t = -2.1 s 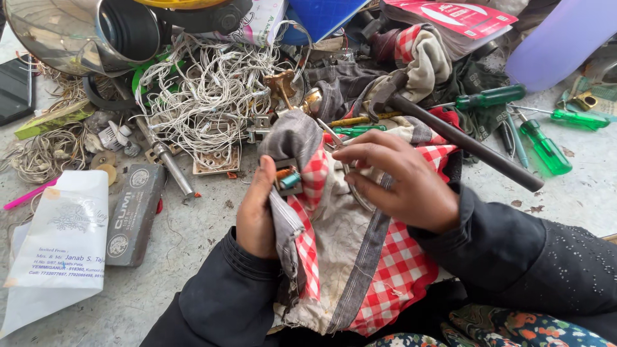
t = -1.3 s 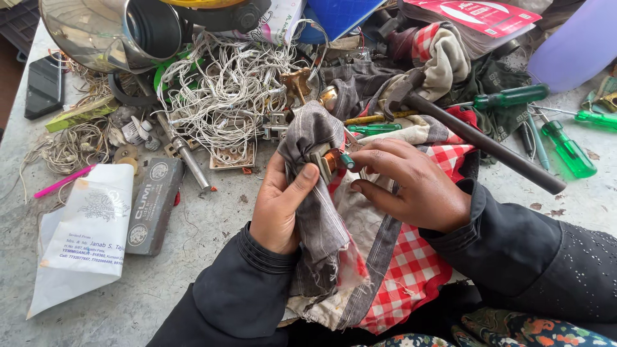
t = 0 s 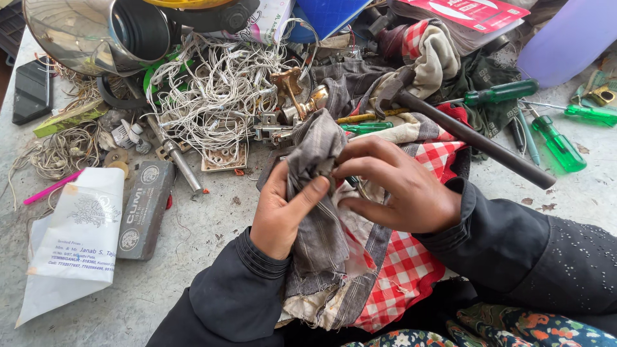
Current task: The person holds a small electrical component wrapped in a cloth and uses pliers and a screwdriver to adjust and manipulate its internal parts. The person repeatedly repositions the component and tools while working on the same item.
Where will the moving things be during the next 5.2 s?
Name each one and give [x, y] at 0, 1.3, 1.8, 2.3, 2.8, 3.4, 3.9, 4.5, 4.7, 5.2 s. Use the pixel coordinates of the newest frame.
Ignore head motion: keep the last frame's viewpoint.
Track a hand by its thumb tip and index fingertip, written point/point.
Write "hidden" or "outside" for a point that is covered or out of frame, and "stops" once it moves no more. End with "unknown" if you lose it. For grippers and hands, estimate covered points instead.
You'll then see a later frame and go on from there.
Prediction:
small metal component with copper coil: [341, 177] [333, 192] [337, 197] [338, 198] [336, 201] [338, 202] [336, 201] [328, 204] stops
right hand: [348, 201]/[341, 171] [348, 211]/[331, 186] [347, 221]/[335, 185] [346, 222]/[334, 185] [345, 226]/[340, 201] [344, 219]/[334, 193] [339, 225]/[334, 198] [335, 225]/[327, 198] [331, 226]/[332, 202] [328, 224]/[337, 203]

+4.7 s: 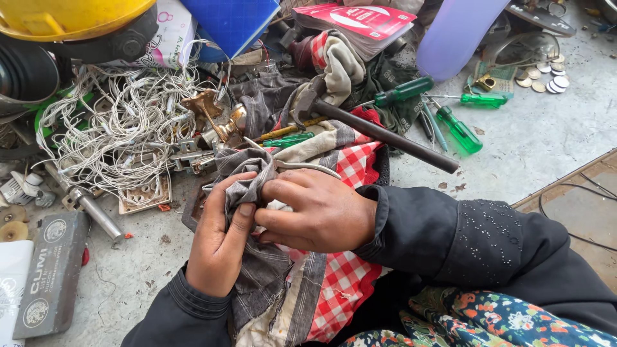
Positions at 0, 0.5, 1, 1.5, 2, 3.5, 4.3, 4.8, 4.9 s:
small metal component with copper coil: [260, 224] [256, 223] hidden hidden hidden [238, 195] [240, 219] stops
grey and red checkered cloth: [301, 262] [302, 260] [303, 261] [300, 261] [302, 260] [305, 229] [300, 249] stops
screwdriver with translucent green handle: [474, 99] [474, 99] [474, 99] [474, 99] [474, 99] [476, 86] [319, 200] [318, 218] [317, 216]
left hand: [247, 203]/[251, 176] [247, 201]/[253, 176] [249, 201]/[253, 177] [249, 200]/[253, 176] [248, 201]/[253, 177] [224, 160]/[236, 146] [241, 185]/[245, 163] [244, 179]/[243, 158] [244, 178]/[243, 157]
right hand: [266, 246]/[261, 222] [263, 245]/[268, 222] [277, 233]/[262, 218] [276, 227]/[260, 214] [274, 229]/[265, 217] [470, 76]/[455, 55] [315, 207]/[298, 201] [310, 219]/[292, 216] [310, 217]/[292, 213]

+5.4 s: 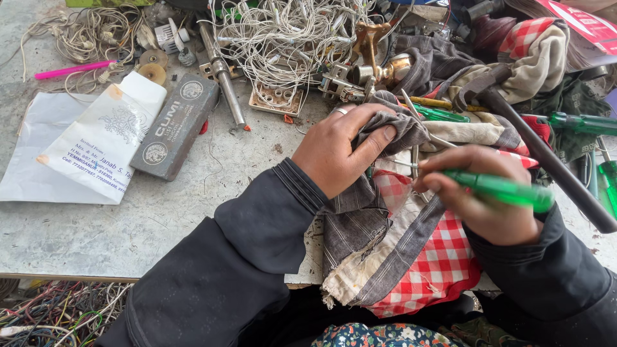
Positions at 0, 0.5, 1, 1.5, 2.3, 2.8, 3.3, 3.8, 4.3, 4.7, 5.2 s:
screwdriver with translucent green handle: [472, 182] [468, 152] [398, 154] [395, 147] [371, 120] [388, 140] [401, 141] [410, 155] [403, 163] [411, 166] [411, 167]
left hand: [389, 131]/[389, 105] [402, 148]/[408, 100] [398, 145]/[406, 118] [376, 123]/[383, 109] [329, 107]/[337, 88] [352, 129]/[357, 109] [363, 144]/[368, 121] [379, 168]/[384, 145] [357, 167]/[364, 150] [340, 161]/[349, 151] [344, 168]/[347, 152]
right hand: [429, 185]/[428, 166] [437, 187]/[425, 185] [422, 184]/[404, 191] [420, 179]/[407, 182] [468, 154]/[450, 146] [478, 157]/[463, 145] [463, 164]/[452, 145] [460, 163]/[464, 154] [435, 179]/[443, 168] [428, 178]/[438, 167] [425, 176]/[429, 167]

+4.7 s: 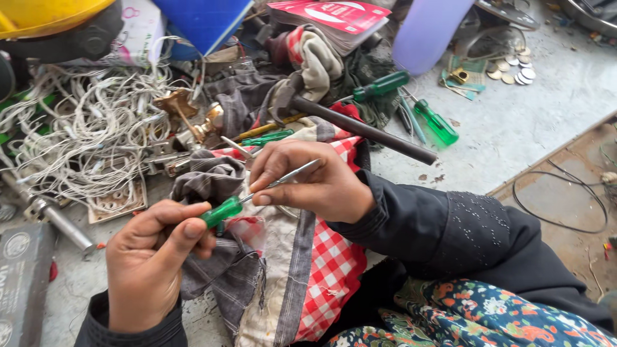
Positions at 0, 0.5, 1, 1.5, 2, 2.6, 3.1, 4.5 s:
small metal component with copper coil: [205, 219] [205, 219] [205, 219] [205, 219] [211, 217] [219, 211] [217, 206] [225, 201]
screwdriver with translucent green handle: [224, 211] [225, 211] [243, 199] [275, 187] [306, 176] [306, 169] [301, 189] [294, 159]
left hand: [196, 224]/[203, 209] [205, 228]/[203, 211] [187, 224]/[182, 197] [189, 215]/[170, 186] [208, 221]/[188, 189] [219, 217]/[195, 189] [218, 210]/[197, 185] [217, 204]/[200, 182]
right hand: [260, 205]/[263, 191] [259, 203]/[259, 193] [267, 172]/[259, 174] [274, 176]/[248, 146] [293, 155]/[264, 130] [265, 193]/[249, 185] [268, 203]/[243, 197] [258, 185]/[246, 181]

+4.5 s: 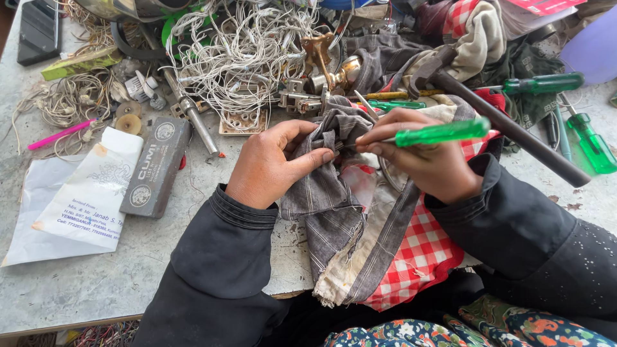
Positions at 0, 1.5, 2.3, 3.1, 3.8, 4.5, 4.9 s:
small metal component with copper coil: [344, 154] [330, 169] [337, 167] [347, 166] [341, 165] [352, 164] [373, 157]
screwdriver with translucent green handle: [420, 136] [420, 133] [426, 151] [415, 118] [407, 77] [394, 84] [394, 84]
left hand: [328, 155]/[316, 130] [313, 179]/[303, 152] [323, 176]/[308, 152] [337, 171]/[320, 145] [332, 173]/[317, 133] [313, 151]/[326, 132] [290, 130]/[306, 106]
right hand: [371, 151]/[363, 143] [372, 159]/[353, 155] [373, 165]/[361, 155] [376, 144]/[373, 140] [442, 80]/[460, 65] [368, 178]/[352, 151] [382, 180]/[390, 152]

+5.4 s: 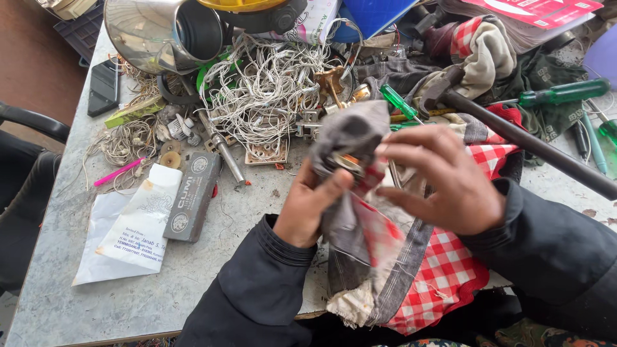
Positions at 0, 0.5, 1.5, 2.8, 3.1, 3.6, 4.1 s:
small metal component with copper coil: [347, 164] [320, 157] [321, 189] [319, 175] [321, 176] [296, 176] [299, 177]
grey and red checkered cloth: [400, 227] [396, 227] [396, 228] [404, 204] [407, 204] [400, 202] [399, 203]
metal long-nose pliers: [393, 172] [393, 152] [392, 146] [368, 238] [344, 253] [352, 215] [349, 207]
left hand: [344, 176]/[349, 139] [282, 140]/[323, 137] [302, 163]/[319, 119] [287, 153]/[310, 143] [294, 152]/[315, 145] [259, 154]/[283, 141] [265, 150]/[279, 141]
right hand: [385, 191]/[387, 151] [405, 168]/[403, 145] [403, 173]/[377, 164] [384, 260]/[364, 243] [367, 271]/[357, 255] [372, 237]/[345, 222] [373, 231]/[355, 226]

